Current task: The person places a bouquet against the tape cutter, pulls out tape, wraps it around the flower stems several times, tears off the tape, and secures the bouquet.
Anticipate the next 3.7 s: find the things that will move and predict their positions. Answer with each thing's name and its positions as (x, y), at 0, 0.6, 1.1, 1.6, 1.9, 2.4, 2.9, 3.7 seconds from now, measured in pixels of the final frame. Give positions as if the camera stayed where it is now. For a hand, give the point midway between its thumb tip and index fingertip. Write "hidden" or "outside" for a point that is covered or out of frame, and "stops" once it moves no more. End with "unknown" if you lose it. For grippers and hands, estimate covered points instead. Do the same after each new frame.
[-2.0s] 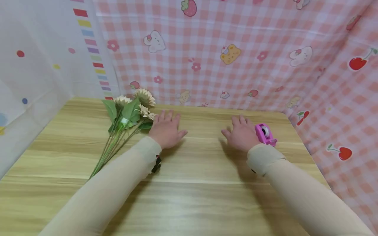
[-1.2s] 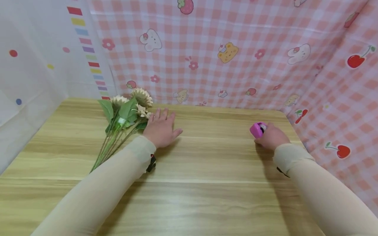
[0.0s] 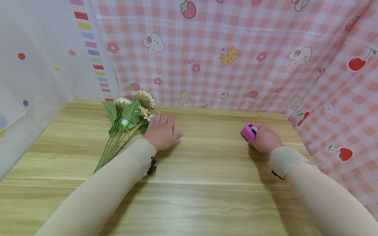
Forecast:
pink tape dispenser: (250, 132) (217, 137) (200, 143) (187, 147) (186, 146) (185, 144) stops
right hand: (250, 138) (219, 136) (202, 140) (190, 143) (189, 143) (188, 141) (188, 141) (201, 140)

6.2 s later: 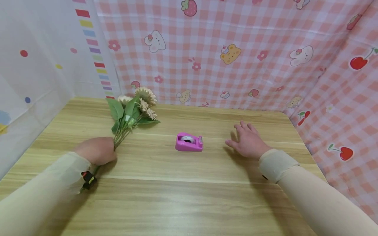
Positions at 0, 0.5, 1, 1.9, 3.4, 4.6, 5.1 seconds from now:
bouquet of artificial flowers: (126, 125) (130, 123) (136, 117) (189, 114) (221, 139) (224, 133) (229, 124)
left hand: (114, 154) (121, 148) (128, 144) (176, 144) (204, 163) (206, 157) (205, 155)

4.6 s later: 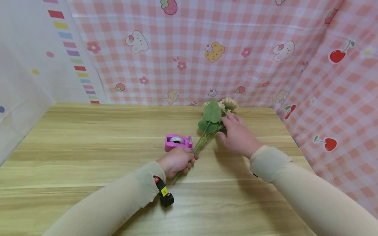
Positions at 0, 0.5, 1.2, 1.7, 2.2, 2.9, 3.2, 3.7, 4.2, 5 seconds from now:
bouquet of artificial flowers: (208, 132) (214, 123) (211, 125) stops
right hand: (217, 125) (191, 135) (184, 141) (185, 140) (184, 140) (189, 141) (189, 139) stops

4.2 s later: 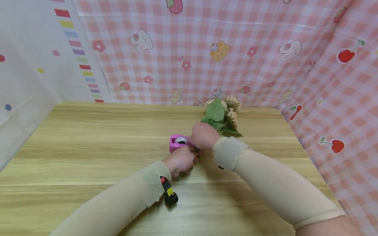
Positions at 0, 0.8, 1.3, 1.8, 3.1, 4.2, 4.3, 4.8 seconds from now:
right hand: (192, 139) (195, 138) (195, 139) (197, 139) (200, 144) (200, 147) stops

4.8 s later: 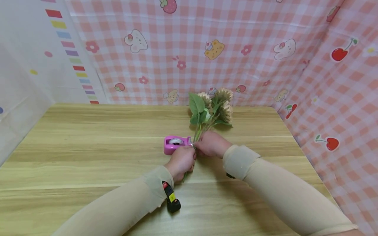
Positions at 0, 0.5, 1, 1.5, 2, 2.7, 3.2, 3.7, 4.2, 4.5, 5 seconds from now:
left hand: (195, 151) (196, 150) (194, 151) (195, 151) (195, 151) (196, 151) (196, 152) (196, 156) (181, 142) (179, 145) (179, 146)
right hand: (196, 147) (196, 147) (197, 149) (201, 148) (197, 147) (193, 146) (194, 146) (193, 146) (192, 144) stops

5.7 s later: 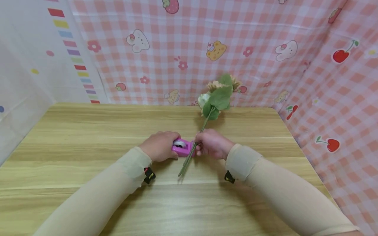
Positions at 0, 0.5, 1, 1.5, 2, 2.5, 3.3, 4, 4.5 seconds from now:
bouquet of artificial flowers: (209, 117) (211, 116) (213, 118) (215, 117) (217, 118) (219, 117) (221, 117) (224, 117) (224, 117)
right hand: (193, 139) (192, 139) (192, 138) (194, 138) (196, 137) (197, 137) (197, 137) stops

